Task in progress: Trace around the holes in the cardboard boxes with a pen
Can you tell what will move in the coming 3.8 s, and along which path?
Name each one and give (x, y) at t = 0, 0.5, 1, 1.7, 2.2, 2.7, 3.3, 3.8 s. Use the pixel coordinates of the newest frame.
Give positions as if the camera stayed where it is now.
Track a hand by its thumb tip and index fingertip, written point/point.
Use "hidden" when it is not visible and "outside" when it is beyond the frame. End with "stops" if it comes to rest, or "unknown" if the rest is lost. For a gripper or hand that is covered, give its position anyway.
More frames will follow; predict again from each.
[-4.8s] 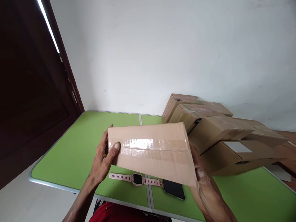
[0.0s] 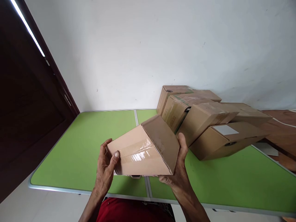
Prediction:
taped cardboard box with a corner hole: (145, 149) (145, 150) (142, 152) (150, 148) (143, 144) (138, 139) (131, 132) (134, 137)
left hand: (117, 150)/(113, 142) (118, 151)/(114, 145) (123, 154)/(117, 148) (124, 158)/(119, 140) unknown
right hand: (158, 175)/(179, 132) (155, 171)/(181, 135) (161, 157)/(170, 140) (178, 150)/(171, 128) (162, 140)/(158, 119) (155, 132)/(151, 124) (167, 136)/(148, 133) (153, 139)/(146, 135)

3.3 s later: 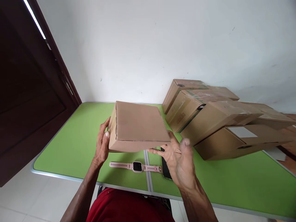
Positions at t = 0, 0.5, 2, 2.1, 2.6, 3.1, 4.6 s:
taped cardboard box with a corner hole: (138, 127) (140, 133) (142, 136) (141, 136) (141, 136) (140, 132) (156, 132)
left hand: (107, 131)/(112, 119) (119, 149)/(118, 118) (123, 149)/(121, 123) (123, 149)/(121, 124) (121, 148)/(118, 124) (125, 158)/(115, 119) (119, 139)/(124, 119)
right hand: (182, 135)/(156, 129) (161, 136)/(152, 130) (162, 143)/(155, 137) (162, 142)/(155, 137) (164, 143)/(158, 144) (166, 141)/(154, 134) (199, 128)/(170, 123)

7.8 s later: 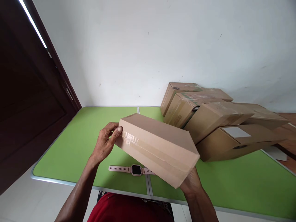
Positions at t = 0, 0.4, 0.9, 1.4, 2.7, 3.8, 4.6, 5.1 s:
taped cardboard box with a corner hole: (158, 148) (150, 141) (146, 141) (143, 141) (140, 148) (145, 158) (137, 144) (111, 123)
left hand: (122, 127)/(125, 131) (116, 125)/(117, 137) (118, 130)/(110, 119) (114, 129)/(111, 125) (109, 137)/(109, 117) (117, 147)/(116, 123) (118, 148)/(122, 133) (103, 134)/(100, 128)
right hand: (182, 148)/(167, 144) (177, 147)/(166, 138) (170, 146)/(162, 145) (164, 151)/(156, 144) (160, 163)/(151, 151) (174, 157)/(153, 156) (158, 156)/(152, 126) (173, 132)/(168, 129)

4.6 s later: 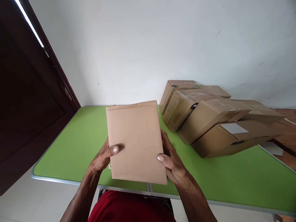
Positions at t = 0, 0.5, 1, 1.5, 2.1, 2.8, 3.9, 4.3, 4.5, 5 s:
taped cardboard box with a corner hole: (136, 142) (110, 122) (141, 140) (133, 147) (140, 160) (151, 183) (155, 192) (157, 193) stops
left hand: (118, 146)/(122, 131) (102, 133)/(100, 127) (134, 153)/(114, 122) (117, 151)/(118, 130) (111, 167)/(120, 125) (119, 200)/(133, 147) (144, 146)/(144, 137) (148, 149)/(148, 138) (150, 148)/(150, 139) (149, 151)/(153, 142)
right hand: (157, 153)/(152, 124) (172, 129)/(167, 126) (159, 125)/(164, 113) (156, 127)/(157, 115) (159, 124)/(149, 115) (148, 157)/(148, 142) (138, 147)/(148, 160) (140, 145)/(146, 158) (140, 145)/(145, 160) (142, 163)/(136, 151)

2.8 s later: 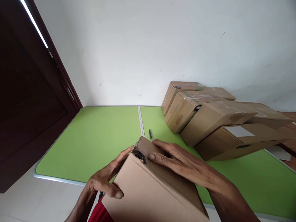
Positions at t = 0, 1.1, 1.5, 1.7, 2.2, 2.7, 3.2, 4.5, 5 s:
taped cardboard box with a corner hole: (153, 185) (158, 195) (159, 195) (160, 196) (161, 196) (162, 196) (163, 195) (101, 112) (117, 118)
pen with a dark grip: (151, 135) (151, 135) (151, 135) (151, 135) (151, 135) (151, 135) (151, 135) (151, 135) (140, 134)
left hand: (121, 202)/(135, 148) (146, 148)/(146, 138) (150, 151)/(150, 139) (152, 150)/(152, 141) (152, 153)/(155, 144) (153, 150)/(158, 144) (159, 176)/(151, 143) (117, 136)/(95, 116) (121, 141)/(98, 121)
right hand: (150, 158)/(150, 144) (140, 148)/(150, 161) (143, 147)/(148, 160) (143, 147)/(147, 162) (144, 165)/(138, 153) (148, 163)/(144, 148) (155, 160)/(150, 141) (152, 142)/(152, 137) (147, 138)/(148, 135)

